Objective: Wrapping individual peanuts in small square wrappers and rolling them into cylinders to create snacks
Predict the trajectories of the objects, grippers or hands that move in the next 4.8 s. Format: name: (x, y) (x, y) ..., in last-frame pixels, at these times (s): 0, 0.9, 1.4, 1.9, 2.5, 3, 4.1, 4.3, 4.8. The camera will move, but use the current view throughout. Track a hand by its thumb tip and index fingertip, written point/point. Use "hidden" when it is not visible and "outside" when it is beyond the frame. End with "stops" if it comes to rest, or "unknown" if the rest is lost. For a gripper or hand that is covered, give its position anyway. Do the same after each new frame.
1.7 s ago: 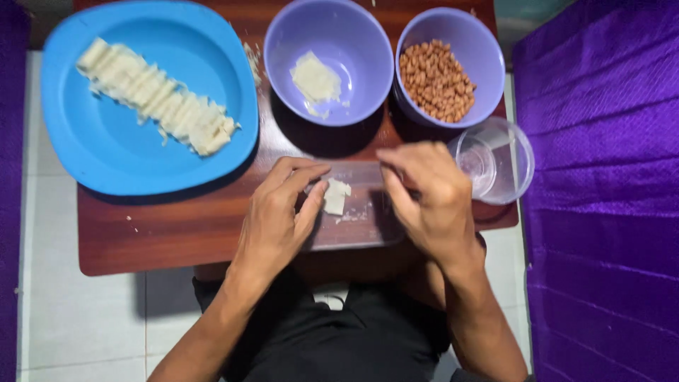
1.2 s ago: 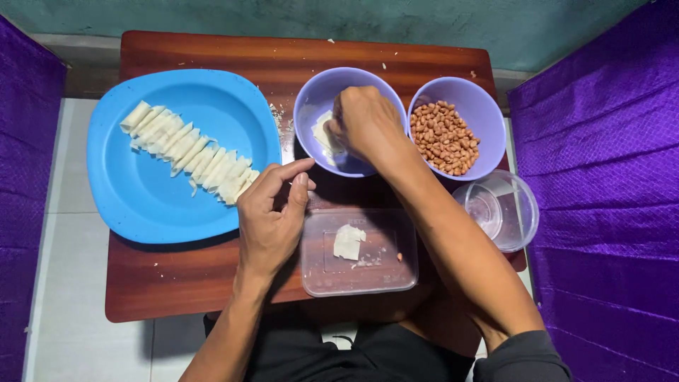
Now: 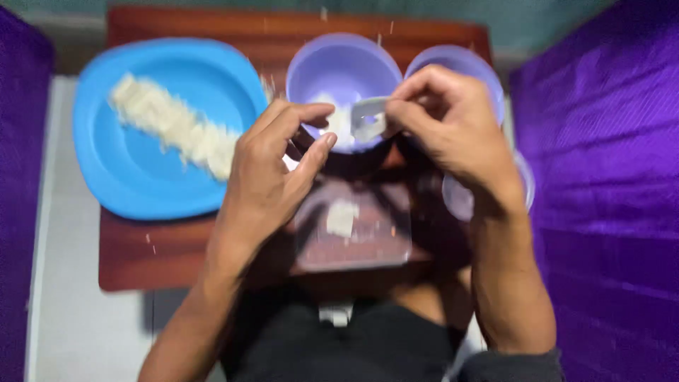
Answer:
thin translucent square wrapper: (368, 119) (369, 229) (369, 234) (358, 229) stops
small white square wrapper: (342, 219) hidden hidden hidden hidden hidden (368, 254) (365, 225) (362, 225)
left hand: (330, 135)/(332, 115) (322, 217)/(331, 200) (371, 237)/(375, 216) (351, 244)/(350, 225) (348, 228)/(350, 212) (360, 213)/(351, 217) (346, 201)/(351, 192) (347, 202)/(351, 192) (352, 207)/(353, 201)
right hand: (384, 104)/(393, 107) (384, 227)/(381, 220) (380, 238)/(382, 216) (370, 225)/(371, 208) (373, 225)/(368, 205) (367, 224)/(369, 222) (375, 249)/(395, 251) (368, 224)/(382, 226) (367, 214)/(378, 218)

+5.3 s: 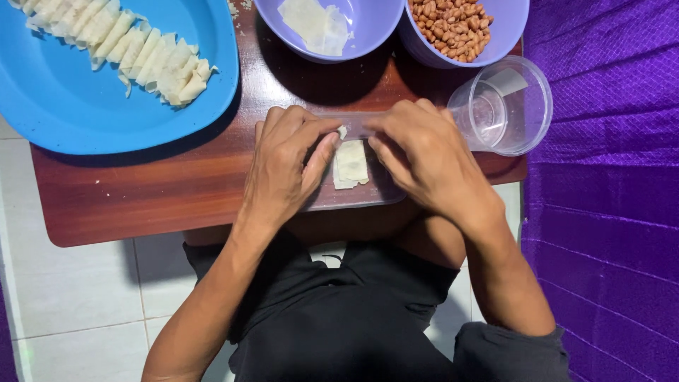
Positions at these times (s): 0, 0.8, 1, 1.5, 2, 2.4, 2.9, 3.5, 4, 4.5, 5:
left hand: (336, 136)/(342, 125) (332, 130)/(340, 115) (328, 129)/(340, 115) (335, 130)/(336, 131) (313, 33)/outside (359, 202)/(368, 151) (361, 209)/(370, 154) (342, 174)/(344, 158) (322, 166)/(324, 161) (333, 177)/(338, 169) (332, 182)/(340, 175)
right hand: (373, 144)/(367, 133) (320, 213)/(334, 157) (329, 216)/(339, 161) (374, 190)/(372, 155) (398, 183)/(397, 155) (398, 185)/(388, 174) (426, 172)/(424, 157) (417, 169)/(411, 176) (379, 185)/(380, 189) (375, 198)/(378, 197) (379, 201)/(380, 201)

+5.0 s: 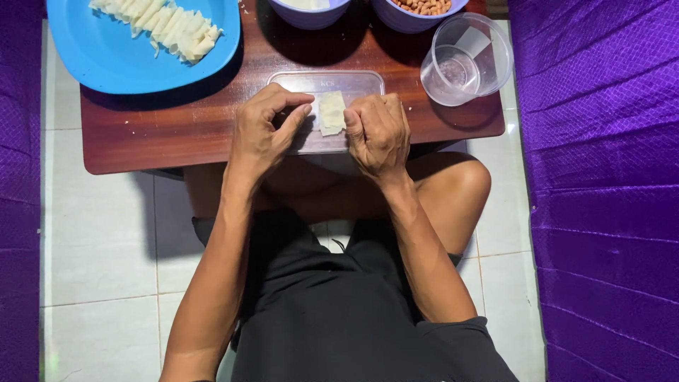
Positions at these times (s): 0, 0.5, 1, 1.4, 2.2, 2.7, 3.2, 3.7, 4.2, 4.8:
thin translucent square wrapper: (331, 116) (331, 116) (334, 107) (333, 102) (338, 103) (339, 117) (325, 96) (331, 111) (331, 110) (337, 108)
small white square wrapper: (332, 111) (332, 111) (334, 105) (333, 101) (338, 101) (340, 116) (326, 95) (331, 111) (331, 110) (337, 108)
left hand: (310, 105)/(316, 98) (308, 102)/(313, 95) (329, 120)/(325, 109) (334, 113)/(326, 107) (327, 91)/(321, 86) (332, 98)/(325, 93) (325, 90)/(328, 68) (314, 103)/(314, 81) (310, 110)/(314, 89) (338, 121)/(334, 111)
right hand: (347, 113)/(354, 126) (360, 97)/(357, 106) (366, 101)/(355, 107) (363, 93)/(361, 89) (350, 119)/(345, 114) (368, 110)/(364, 106) (377, 103)/(375, 101) (382, 103)/(372, 104) (374, 121)/(354, 101) (369, 102)/(370, 102)

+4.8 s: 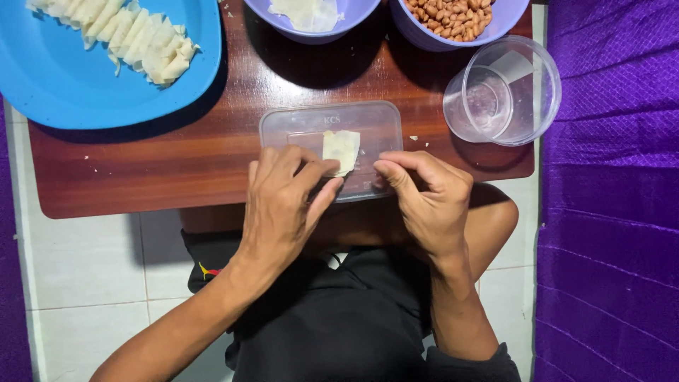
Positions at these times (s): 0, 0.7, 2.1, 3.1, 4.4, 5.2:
left hand: (340, 179)/(337, 165) (349, 177)/(343, 166) (344, 170)/(340, 166) (349, 170)/(345, 167) (346, 164)/(344, 159) (343, 161)/(341, 156)
right hand: (380, 161)/(381, 159) (368, 159)/(365, 146) (349, 173)/(348, 164) (357, 168)/(358, 157) (346, 163)/(350, 161) (347, 160)/(352, 155)

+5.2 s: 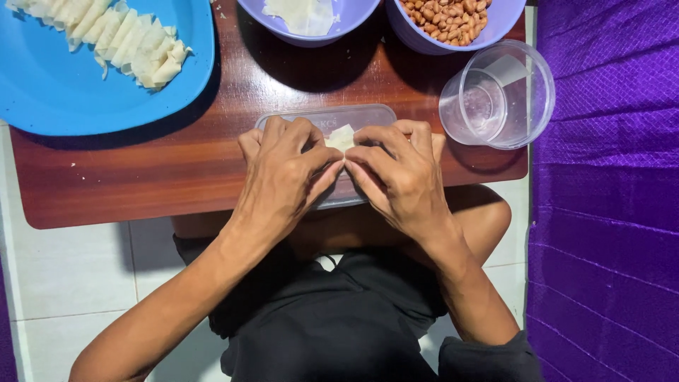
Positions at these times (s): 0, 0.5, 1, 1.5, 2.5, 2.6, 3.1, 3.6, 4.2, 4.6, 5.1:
thin translucent square wrapper: (341, 140) (343, 137) (346, 134) (348, 132) (344, 132) (342, 131) (351, 140) (354, 157) (367, 167) (370, 169) (372, 172)
small white square wrapper: (341, 140) (343, 137) (346, 134) (348, 132) (344, 133) (342, 132) (351, 140) (354, 157) (367, 167) (370, 169) (372, 172)
left hand: (341, 161)/(339, 156) (345, 160)/(343, 152) (346, 156)/(344, 148) (345, 152)/(342, 142) (327, 131)/(325, 117) (322, 145)/(319, 140) (347, 170)/(353, 145) (364, 176)/(367, 156) (369, 176)/(374, 169) (373, 177)/(379, 169) (375, 183)/(381, 171)
right hand: (346, 160)/(351, 155) (348, 157)/(354, 154) (349, 151)/(352, 146) (348, 146)/(353, 140) (346, 142)/(354, 130) (347, 138)/(353, 130) (359, 145)/(366, 139) (379, 176)/(369, 164) (473, 106)/(469, 144) (415, 227)/(388, 163) (418, 232)/(388, 173)

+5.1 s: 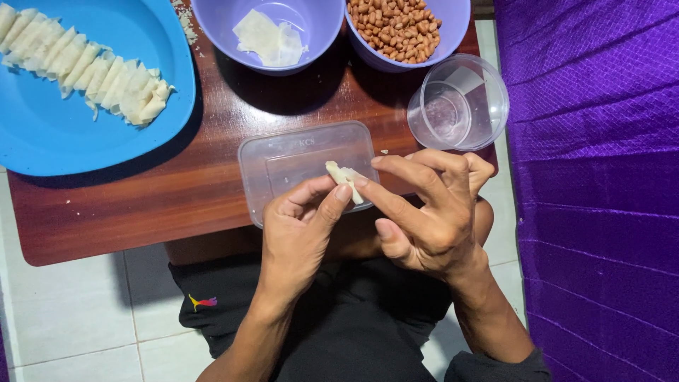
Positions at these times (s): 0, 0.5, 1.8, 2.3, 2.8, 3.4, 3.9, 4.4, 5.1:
thin translucent square wrapper: (345, 181) (341, 173) (232, 170) (157, 109) (157, 107) (153, 108) (158, 106) stops
small white square wrapper: (345, 181) (341, 173) (232, 170) (157, 109) (157, 107) (153, 108) (158, 106) stops
left hand: (348, 192)/(354, 180) (353, 182)/(350, 172) (207, 189)/(186, 167) (140, 113)/(129, 99) (139, 110)/(131, 100) (123, 104)/(122, 99) (109, 106)/(114, 103) (265, 167)/(244, 194) (373, 131)/(351, 151)
right hand: (383, 229)/(356, 180) (367, 192)/(352, 171) (228, 177)/(225, 174) (144, 108)/(157, 100) (152, 97)/(149, 99) (147, 94)/(148, 102) (171, 104)/(189, 106) (312, 130)/(335, 166) (371, 127)/(376, 165)

